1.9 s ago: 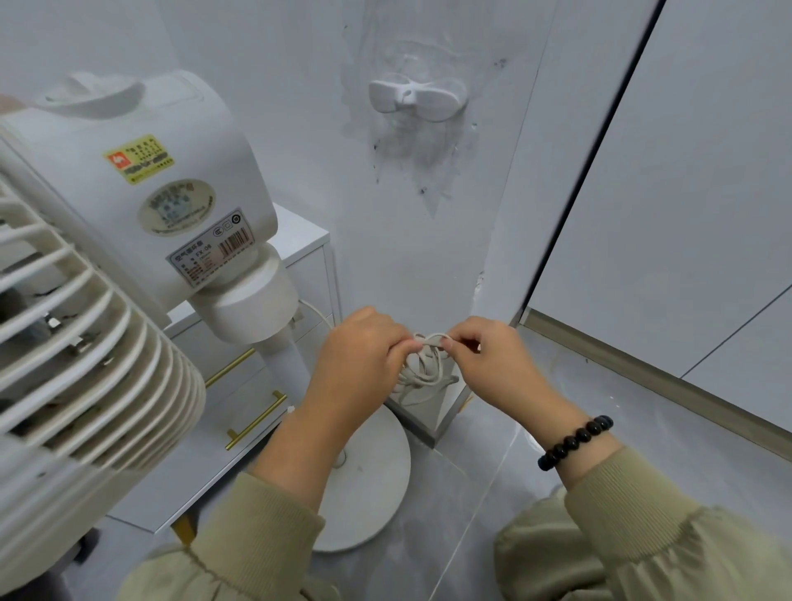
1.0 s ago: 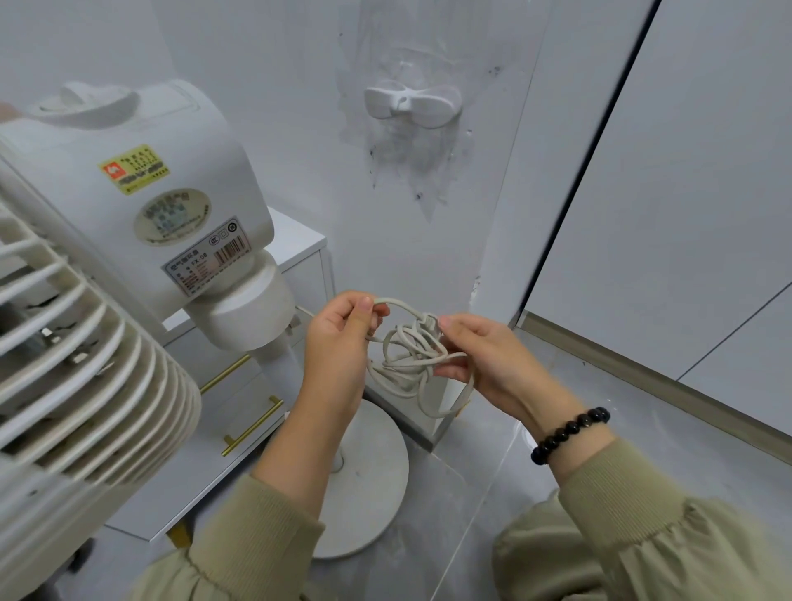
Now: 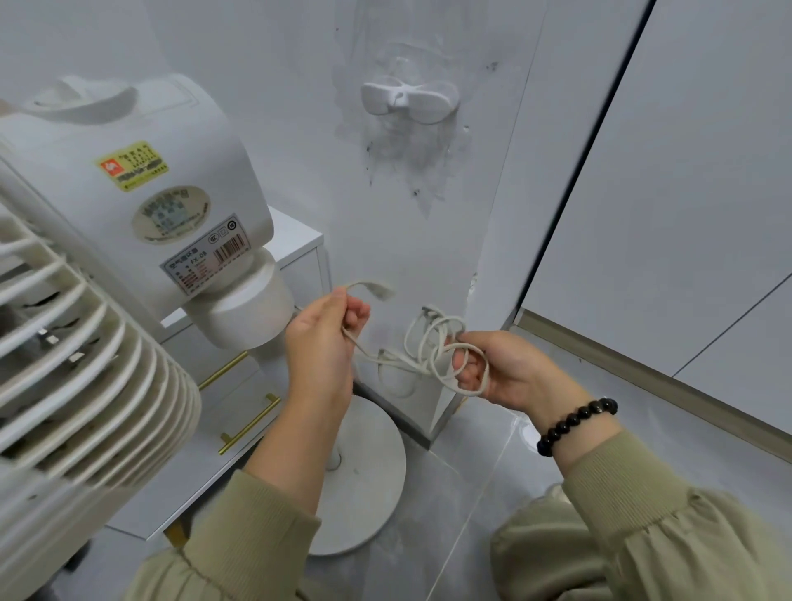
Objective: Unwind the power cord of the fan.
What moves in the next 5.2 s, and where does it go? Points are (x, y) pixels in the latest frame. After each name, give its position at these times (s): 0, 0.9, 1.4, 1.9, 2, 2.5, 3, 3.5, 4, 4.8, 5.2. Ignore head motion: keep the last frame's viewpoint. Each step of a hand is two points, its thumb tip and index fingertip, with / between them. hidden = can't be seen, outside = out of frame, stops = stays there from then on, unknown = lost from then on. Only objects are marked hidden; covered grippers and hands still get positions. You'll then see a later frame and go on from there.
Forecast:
white fan power cord: (433, 351) (451, 313) (432, 303) (444, 314) (441, 318) (426, 329) (439, 338) (422, 321) (441, 331) (425, 338) (442, 339)
left hand: (346, 291)/(364, 301) (449, 383)/(415, 289) (407, 312)/(405, 322) (440, 344)/(427, 270) (439, 329)/(435, 280) (365, 313)/(373, 287) (434, 353)/(429, 344) (360, 294)/(373, 298) (420, 338)/(423, 320) (349, 296)/(368, 298) (325, 299)/(356, 305)
right hand: (452, 341)/(445, 347) (473, 317)/(467, 319) (443, 351)/(430, 323) (459, 313)/(463, 334) (450, 325)/(451, 343) (462, 321)/(461, 327) (454, 325)/(449, 338) (467, 315)/(460, 327) (450, 319)/(453, 331) (465, 357)/(450, 360) (483, 343)/(479, 345)

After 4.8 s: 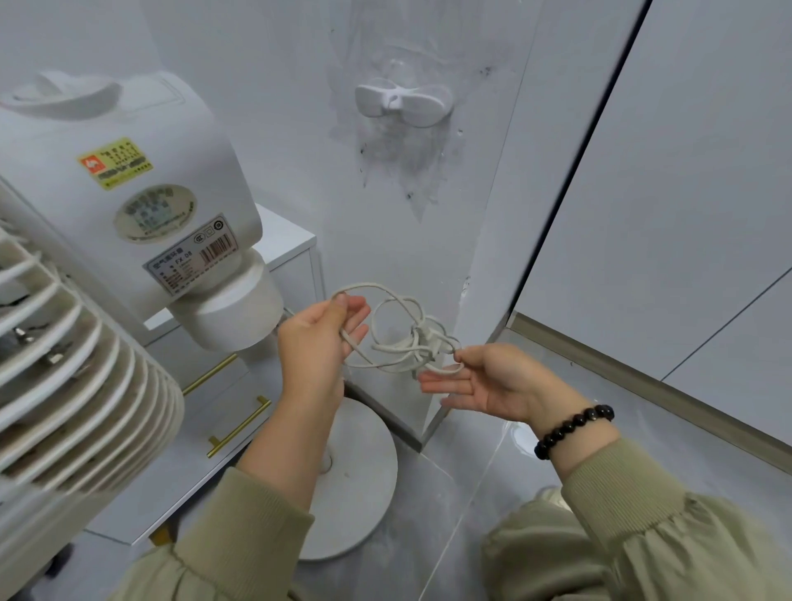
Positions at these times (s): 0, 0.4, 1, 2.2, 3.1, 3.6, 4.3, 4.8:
white fan power cord: (417, 342) (434, 342) (440, 313) (428, 346) (410, 371) (417, 370) (398, 356) (413, 348)
left hand: (341, 298)/(360, 301) (317, 302)/(348, 307) (376, 359)/(398, 355) (407, 342)/(412, 352) (397, 341)/(391, 348) (389, 337)/(385, 361) (375, 348)/(365, 368) (379, 335)/(386, 356)
right hand: (457, 361)/(442, 364) (475, 347)/(471, 349) (482, 301)/(476, 305) (469, 296)/(456, 309) (411, 346)/(409, 343) (456, 324)/(441, 280) (496, 301)/(512, 284) (522, 340)/(480, 348)

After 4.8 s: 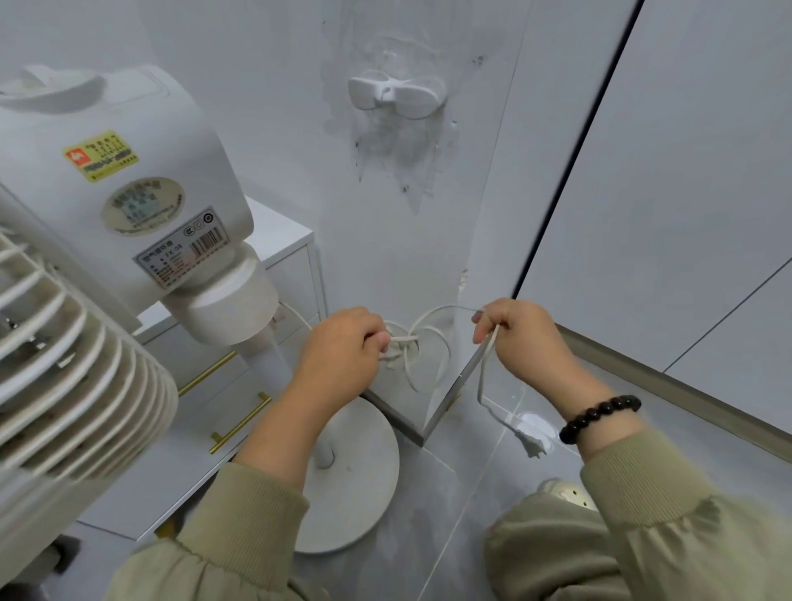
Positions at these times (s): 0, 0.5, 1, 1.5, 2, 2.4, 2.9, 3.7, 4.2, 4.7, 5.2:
white fan power cord: (411, 342) (417, 362) (411, 343) (405, 354) (413, 353) (405, 361) (407, 353) (424, 353) (425, 343) (421, 347) (420, 349)
left hand: (377, 329)/(384, 350) (377, 324)/(383, 350) (376, 310)/(380, 338) (382, 327)/(374, 353) (382, 327)/(384, 352) (386, 330)/(392, 355) (388, 326)/(392, 347) (370, 321)/(378, 341) (353, 327)/(395, 309) (408, 336)/(405, 324) (398, 339)/(402, 357)
right hand: (520, 332)/(478, 340) (442, 313)/(420, 312) (424, 340)/(423, 330) (424, 331)/(418, 330) (481, 315)/(449, 311) (455, 303)/(442, 301) (404, 345)/(412, 325) (439, 325)/(428, 324) (454, 335)/(442, 357) (453, 336)/(421, 306) (440, 329)/(438, 328)

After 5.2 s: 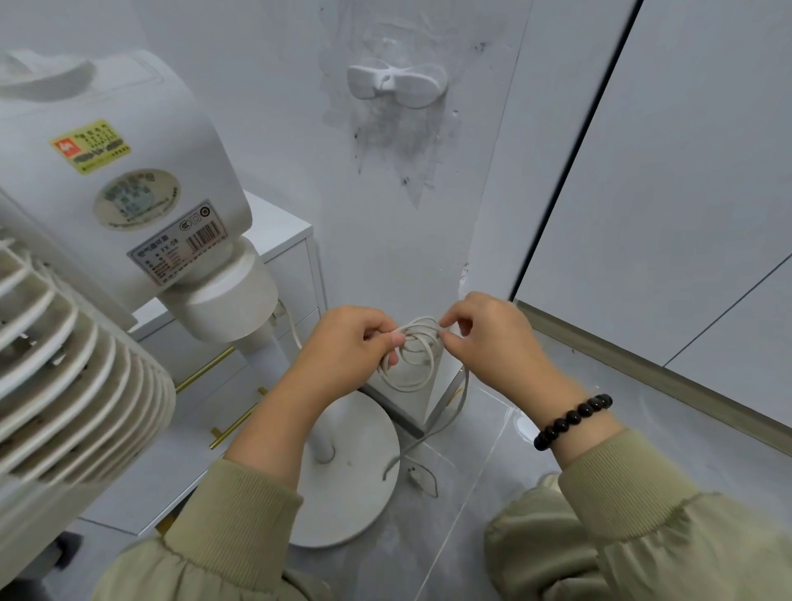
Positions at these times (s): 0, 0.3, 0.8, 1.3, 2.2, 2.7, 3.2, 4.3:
white fan power cord: (421, 343) (422, 362) (418, 346) (438, 348) (435, 339) (420, 349) (434, 344) (439, 367)
left hand: (398, 333)/(402, 351) (397, 334)/(403, 361) (398, 317)/(401, 345) (405, 337)/(414, 356) (393, 318)/(401, 343) (386, 309)/(400, 333) (379, 311)/(397, 308) (394, 313)/(416, 329)
right hand: (440, 324)/(439, 322) (464, 302)/(454, 313) (416, 353)/(410, 323) (452, 318)/(424, 300) (479, 300)/(489, 315) (426, 320)/(409, 317) (473, 317)/(446, 307) (454, 304)/(436, 306)

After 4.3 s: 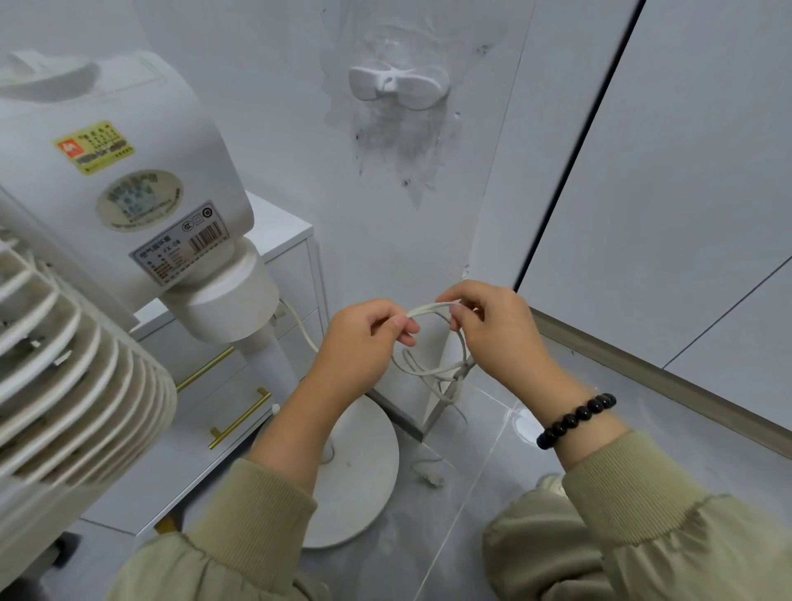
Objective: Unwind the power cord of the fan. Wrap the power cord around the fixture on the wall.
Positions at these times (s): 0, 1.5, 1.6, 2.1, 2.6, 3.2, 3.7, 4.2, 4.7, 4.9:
white fan power cord: (439, 368) (415, 348) (404, 329) (424, 345) (414, 341) (430, 313) (438, 331) (452, 336) (500, 273) (485, 221)
left hand: (394, 314)/(416, 331) (374, 301)/(385, 315) (368, 299)/(377, 316) (381, 310)/(394, 330) (374, 301)/(392, 311) (324, 279)/(348, 282) (355, 285)/(381, 291) (376, 281)/(395, 291) (365, 169)/(372, 181) (342, 92)/(348, 93)
right hand: (454, 306)/(436, 308) (454, 314)/(443, 310) (459, 317)/(441, 318) (464, 311)/(447, 300) (408, 346)/(397, 337) (488, 329)/(449, 269) (491, 320)/(464, 310) (455, 317)/(445, 334) (448, 164)/(463, 204) (439, 76)/(450, 115)

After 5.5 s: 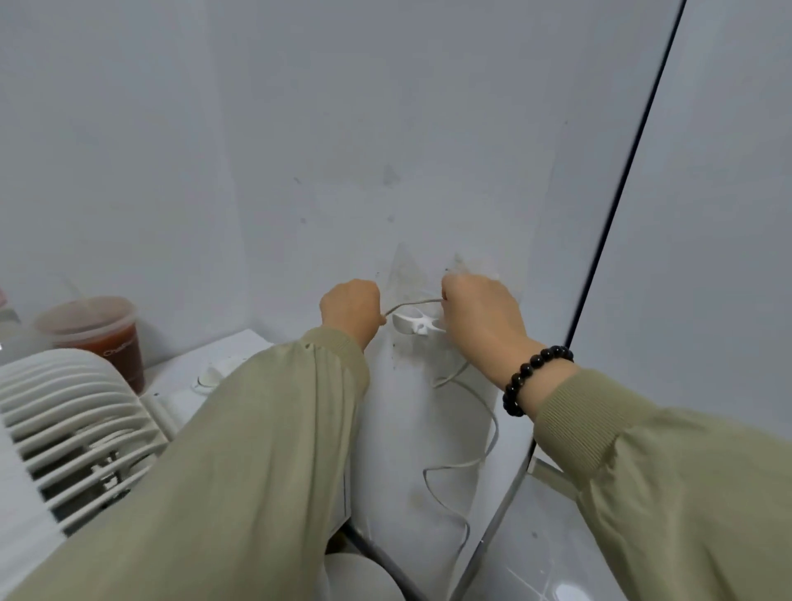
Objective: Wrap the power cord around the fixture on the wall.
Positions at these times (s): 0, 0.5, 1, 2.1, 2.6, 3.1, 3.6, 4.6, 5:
white fan power cord: (455, 379) (467, 401) (435, 430) (398, 341) (393, 338) (398, 335) (411, 295) (436, 305) (463, 305)
left hand: (383, 315)/(366, 313) (403, 336)/(384, 348) (377, 334)/(370, 346) (371, 306)/(389, 307) (386, 287)/(400, 283) (407, 243)/(416, 246) (411, 204)/(437, 178) (463, 215)/(468, 239) (510, 205)/(503, 233)
right hand: (469, 303)/(462, 311) (504, 329)/(491, 338) (476, 376)/(460, 374) (464, 355)/(447, 361) (442, 344)/(421, 303) (444, 349)/(414, 316) (451, 281)/(437, 245) (580, 245)/(572, 249) (660, 229)/(641, 248)

